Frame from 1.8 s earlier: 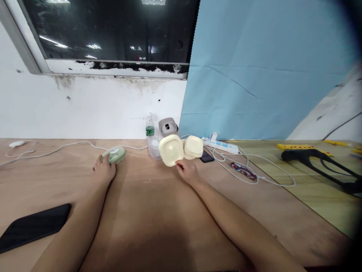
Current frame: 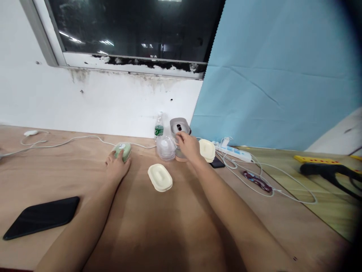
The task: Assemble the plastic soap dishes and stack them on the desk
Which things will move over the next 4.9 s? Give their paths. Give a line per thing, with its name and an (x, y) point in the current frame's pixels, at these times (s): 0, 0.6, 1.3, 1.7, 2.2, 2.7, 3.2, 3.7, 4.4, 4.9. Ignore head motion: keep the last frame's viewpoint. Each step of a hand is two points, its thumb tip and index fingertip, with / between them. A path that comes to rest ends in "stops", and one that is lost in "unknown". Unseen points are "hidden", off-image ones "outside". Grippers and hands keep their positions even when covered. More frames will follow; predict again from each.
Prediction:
cream soap dish base: (160, 178) (160, 178) (163, 180) (162, 181) (173, 188) (166, 193) (169, 193) (166, 190) hidden hidden
gray slotted soap tray: (179, 127) (157, 169) (170, 164) (170, 164) (167, 171) (165, 181) (165, 182) (163, 180) stops
clear plastic lid: (166, 145) (166, 145) (166, 145) (166, 145) (166, 145) (166, 145) (166, 145) (166, 145) (161, 165) (162, 172)
left hand: (130, 158)/(123, 150) (146, 170)/(146, 154) (162, 187)/(154, 171) (161, 187)/(156, 164) (159, 184)/(152, 158) (158, 193)/(158, 171) (158, 192)/(156, 172) (159, 189)/(156, 166) (152, 175)/(150, 157) (155, 168)/(150, 159)
right hand: (178, 137)/(176, 134) (174, 178)/(172, 175) (185, 161)/(183, 171) (184, 161)/(182, 172) (178, 166)/(181, 175) (173, 176)/(183, 183) (173, 175)/(183, 183) (175, 165)/(176, 166) (169, 169)/(170, 165) (171, 168)/(179, 179)

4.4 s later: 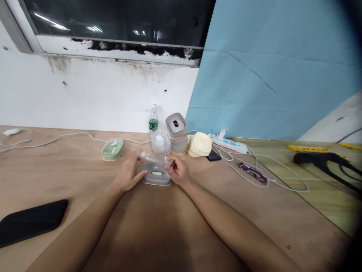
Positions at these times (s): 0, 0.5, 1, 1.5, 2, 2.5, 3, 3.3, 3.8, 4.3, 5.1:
gray slotted soap tray: (157, 175) (157, 176) (157, 175) (156, 173) (155, 172) (154, 170) (154, 170) (154, 170) (153, 171) (153, 170) (107, 143)
clear plastic lid: (154, 161) (156, 168) (156, 170) (156, 168) (155, 168) (154, 167) (153, 166) (154, 166) (153, 167) (153, 165) (106, 138)
left hand: (146, 172)/(143, 153) (149, 165)/(144, 155) unknown
right hand: (164, 165)/(165, 160) (166, 164)/(175, 174) (166, 167)/(176, 175) (166, 161)/(173, 174) (166, 159)/(169, 171) (166, 160)/(170, 172) (168, 161)/(170, 171) (167, 162)/(170, 172) (165, 164)/(169, 173) (165, 164)/(170, 172) (164, 166)/(168, 171)

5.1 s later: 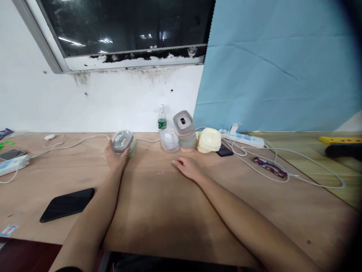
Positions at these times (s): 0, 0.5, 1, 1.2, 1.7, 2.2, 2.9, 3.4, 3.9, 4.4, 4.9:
cream soap dish base: (211, 138) (211, 138) (210, 139) (213, 135) (154, 164) (162, 170) (164, 176) stops
left hand: (129, 149)/(111, 140) (131, 149)/(109, 142) (158, 165)/(158, 156) (157, 164)/(157, 157) (141, 150)/(147, 152) (155, 168)/(158, 157) (157, 167)/(158, 164) stops
right hand: (173, 161)/(177, 167) (185, 152)/(185, 156) (203, 145)/(211, 141) (207, 143)/(213, 142) (167, 180)/(167, 171) (176, 153)/(176, 145) (174, 150)/(173, 143) (176, 149)/(174, 146) (174, 151)/(174, 148) (174, 150)/(176, 149) (175, 150)/(173, 144)

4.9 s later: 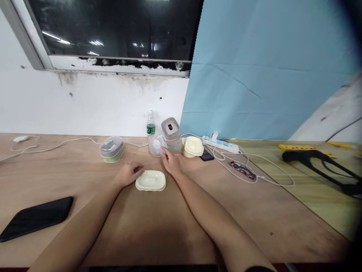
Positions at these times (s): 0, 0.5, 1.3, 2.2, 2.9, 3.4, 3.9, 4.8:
cream soap dish base: (151, 180) (151, 180) (151, 180) (151, 180) (151, 180) (151, 180) (151, 180) (155, 190)
clear plastic lid: (157, 144) (158, 144) (146, 164) (150, 165) (147, 163) stops
gray slotted soap tray: (170, 127) (170, 127) (170, 127) (170, 127) (170, 127) (173, 123) (146, 166) (151, 179)
left hand: (144, 170)/(144, 168) (144, 170)/(145, 168) (141, 167)/(133, 149) (140, 162)/(140, 164) (142, 167)/(138, 159) (139, 166)/(139, 158) (137, 167)/(137, 152) (143, 170)/(135, 176)
right hand: (163, 154)/(162, 148) (163, 155)/(162, 152) (157, 167)/(158, 162) (162, 160)/(161, 167) (172, 149)/(171, 141) (175, 132)/(175, 132) (158, 179)/(161, 171) (160, 171)/(166, 181)

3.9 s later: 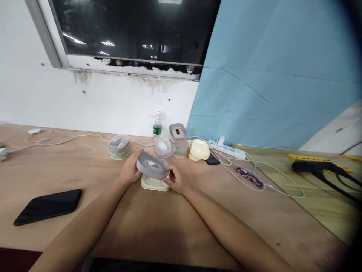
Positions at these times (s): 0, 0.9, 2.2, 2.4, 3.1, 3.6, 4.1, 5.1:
cream soap dish base: (154, 183) (159, 189) hidden hidden hidden hidden hidden hidden
clear plastic lid: (151, 162) (152, 162) (154, 159) (157, 167) (158, 170) (157, 167) (157, 164) (150, 159)
gray slotted soap tray: (153, 165) (156, 178) (157, 177) (157, 176) (158, 175) (157, 173) (157, 169) (150, 162)
left hand: (144, 165)/(144, 151) (149, 169)/(140, 175) (144, 160)/(142, 150) (147, 160)/(149, 156) (150, 165)/(153, 163) (151, 166)/(151, 159) (151, 166)/(151, 158) (146, 172)/(146, 152)
right hand: (164, 179)/(166, 171) (165, 172)/(171, 181) (168, 168)/(168, 159) (163, 174)/(163, 162) (162, 181)/(161, 162) (161, 180)/(163, 159) (164, 173)/(165, 157) (165, 174)/(164, 163)

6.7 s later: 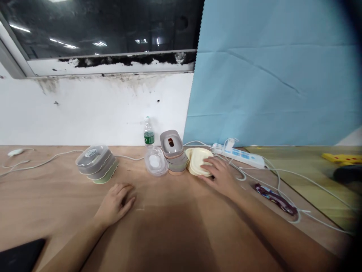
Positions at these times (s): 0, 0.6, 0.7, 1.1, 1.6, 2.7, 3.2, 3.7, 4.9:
cream soap dish base: (201, 161) (179, 197) (157, 216) (151, 227) (154, 222) (155, 235) (154, 234) (152, 232) hidden
gray slotted soap tray: (171, 142) (171, 142) (171, 142) (171, 142) (168, 139) (158, 207) (157, 210) (155, 209) (153, 213)
clear plastic lid: (156, 161) (156, 161) (156, 161) (156, 161) (156, 161) (156, 161) (156, 161) (154, 161) (155, 202)
left hand: (133, 199)/(135, 189) (131, 205)/(134, 194) (130, 205)/(134, 194) (143, 231)/(147, 209) (144, 232)/(147, 210) (141, 215)/(146, 197) (142, 209)/(139, 215) (139, 204)/(137, 192) (138, 199)/(141, 203)
right hand: (201, 175)/(200, 168) (188, 221)/(184, 214) (175, 239)/(168, 233) (175, 174)/(169, 163) (174, 153)/(168, 152) (177, 200)/(172, 197) (167, 202)/(171, 207) (159, 175)/(158, 169) (164, 200)/(174, 215)

